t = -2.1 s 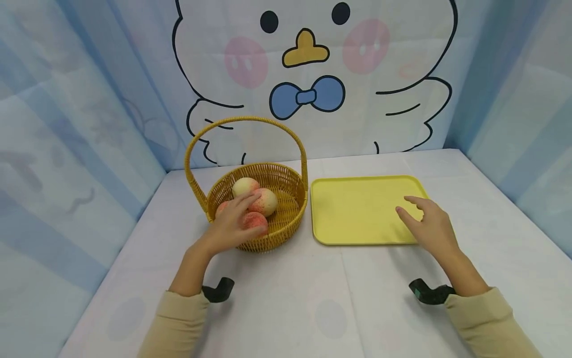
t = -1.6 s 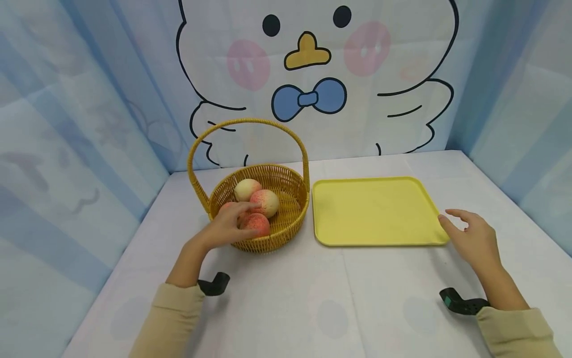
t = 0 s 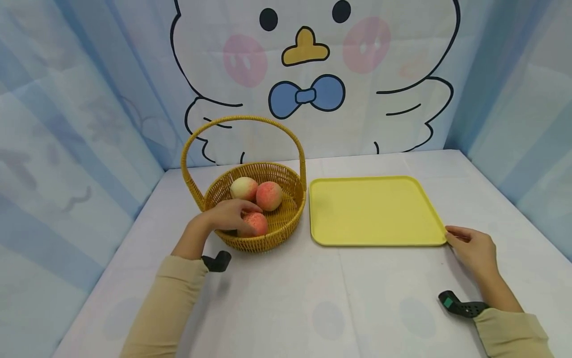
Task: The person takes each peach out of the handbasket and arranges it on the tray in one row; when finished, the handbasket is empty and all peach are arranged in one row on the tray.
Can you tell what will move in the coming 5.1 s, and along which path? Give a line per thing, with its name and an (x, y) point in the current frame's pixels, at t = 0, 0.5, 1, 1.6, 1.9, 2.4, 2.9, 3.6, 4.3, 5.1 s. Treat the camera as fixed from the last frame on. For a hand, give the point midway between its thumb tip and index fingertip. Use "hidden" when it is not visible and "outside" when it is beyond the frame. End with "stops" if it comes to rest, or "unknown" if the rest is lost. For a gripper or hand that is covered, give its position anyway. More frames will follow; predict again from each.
pink and yellow peach: (254, 225) (258, 224) (258, 217) (297, 211) (314, 213) (336, 221) (337, 221) (343, 219) (348, 217) (373, 208)
left hand: (262, 220) (266, 220) (266, 209) (300, 202) (317, 205) (339, 215) (340, 212) (342, 215) (344, 214) (368, 206)

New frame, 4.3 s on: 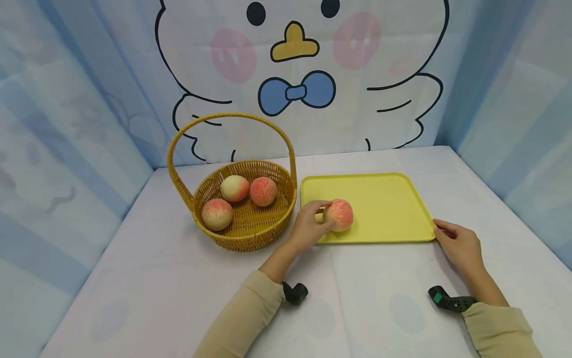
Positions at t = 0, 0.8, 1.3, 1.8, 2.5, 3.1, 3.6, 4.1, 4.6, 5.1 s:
pink and yellow peach: (338, 215) (362, 206) (370, 203) (379, 201) (388, 199) (395, 198) (401, 195) (405, 193) stops
left hand: (335, 211) (359, 203) (367, 200) (375, 197) (382, 198) (389, 198) (395, 195) (399, 193) (403, 194) (394, 192)

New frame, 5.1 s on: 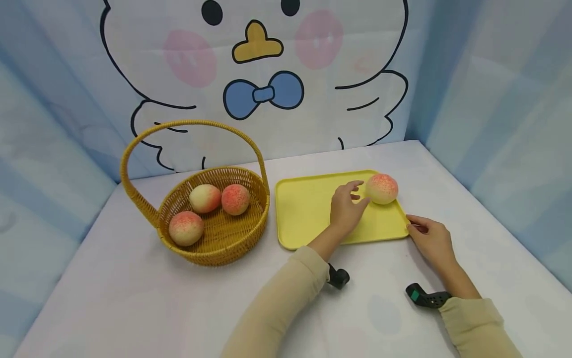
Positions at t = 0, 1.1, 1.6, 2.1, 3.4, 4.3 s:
left hand: (367, 190) (287, 185) (253, 181) (241, 179) (241, 190) (244, 194)

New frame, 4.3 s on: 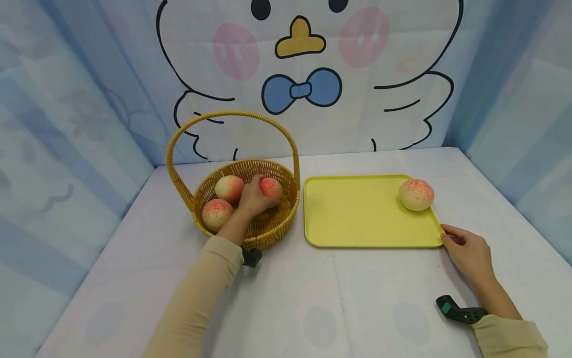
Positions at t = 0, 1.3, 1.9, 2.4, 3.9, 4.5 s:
pink and yellow peach: (269, 192) (279, 189) (307, 195) (332, 208) (335, 220) (336, 220)
left hand: (274, 188) (285, 185) (314, 193) (338, 207) (342, 217) (337, 215)

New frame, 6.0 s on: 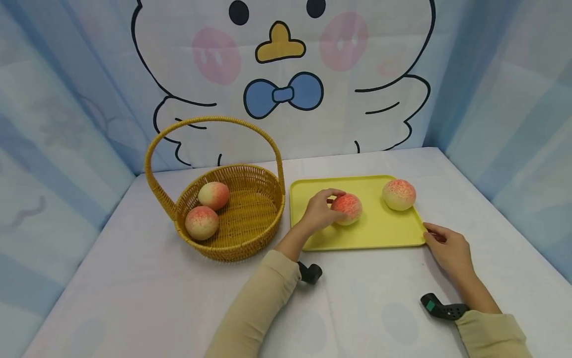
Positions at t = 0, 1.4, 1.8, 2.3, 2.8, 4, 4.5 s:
pink and yellow peach: (346, 209) (365, 201) (367, 199) stops
left hand: (347, 204) (366, 196) (368, 194) (370, 192) (370, 191) (298, 213) (265, 216)

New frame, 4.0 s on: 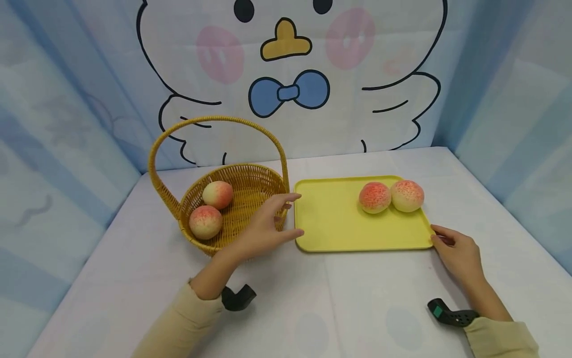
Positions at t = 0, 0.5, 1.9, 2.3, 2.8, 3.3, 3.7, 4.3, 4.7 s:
pink and yellow peach: (206, 222) (206, 222) (206, 221) (208, 221) (209, 220) (214, 222) (215, 220) (223, 213) (240, 206)
left hand: (303, 214) (269, 217) (222, 204) (220, 206) (217, 212) (222, 216) (223, 214) (230, 208) (246, 205)

